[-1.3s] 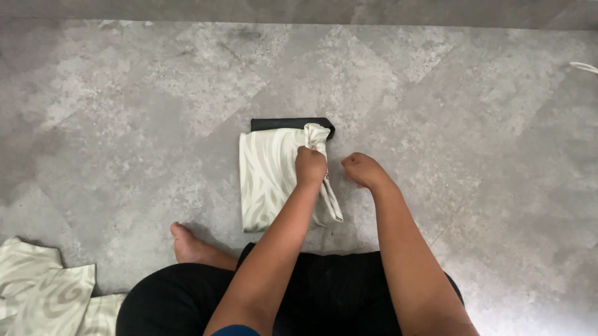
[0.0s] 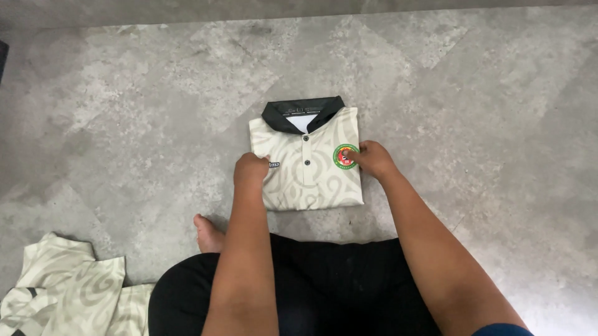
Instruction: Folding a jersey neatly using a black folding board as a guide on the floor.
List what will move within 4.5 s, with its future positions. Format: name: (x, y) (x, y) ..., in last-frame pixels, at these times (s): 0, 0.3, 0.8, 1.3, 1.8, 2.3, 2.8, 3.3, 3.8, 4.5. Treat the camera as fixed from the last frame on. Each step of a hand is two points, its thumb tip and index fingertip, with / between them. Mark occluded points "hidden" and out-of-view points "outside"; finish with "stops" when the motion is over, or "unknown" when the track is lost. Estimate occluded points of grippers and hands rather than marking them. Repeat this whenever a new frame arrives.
cream patterned polo jersey with black collar: (306, 161) (310, 173) (309, 170) (311, 172) (311, 173) (313, 172) (311, 170) (307, 169) (310, 158) (310, 157)
left hand: (267, 155)/(259, 163) (270, 178)/(256, 177) (291, 161)/(284, 138) (319, 143)/(313, 136) (313, 138)/(294, 127) (259, 135)/(255, 133) (252, 140)/(251, 143) (256, 146)/(245, 154) (262, 167)/(255, 166) (259, 167)/(255, 171)
right hand: (345, 155)/(353, 154) (342, 170)/(354, 169) (319, 155)/(321, 149) (328, 145)/(331, 119) (337, 136)/(357, 113) (344, 129)/(348, 122) (347, 124)/(349, 120) (341, 127)/(355, 129) (336, 133)/(350, 133) (337, 133)/(351, 134)

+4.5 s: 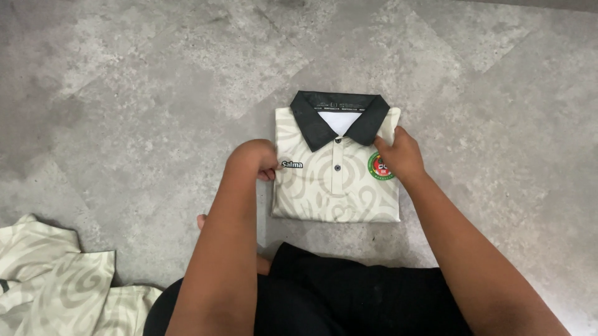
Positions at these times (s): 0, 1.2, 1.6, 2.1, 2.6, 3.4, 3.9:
cream patterned polo jersey with black collar: (336, 161) (349, 159) (424, 191) outside outside outside outside
left hand: (278, 167)/(272, 170) (288, 128)/(291, 136) (364, 145)/(362, 151) outside outside outside outside
right hand: (373, 138)/(387, 140) (407, 127)/(405, 117) (517, 175)/(512, 161) outside outside outside outside

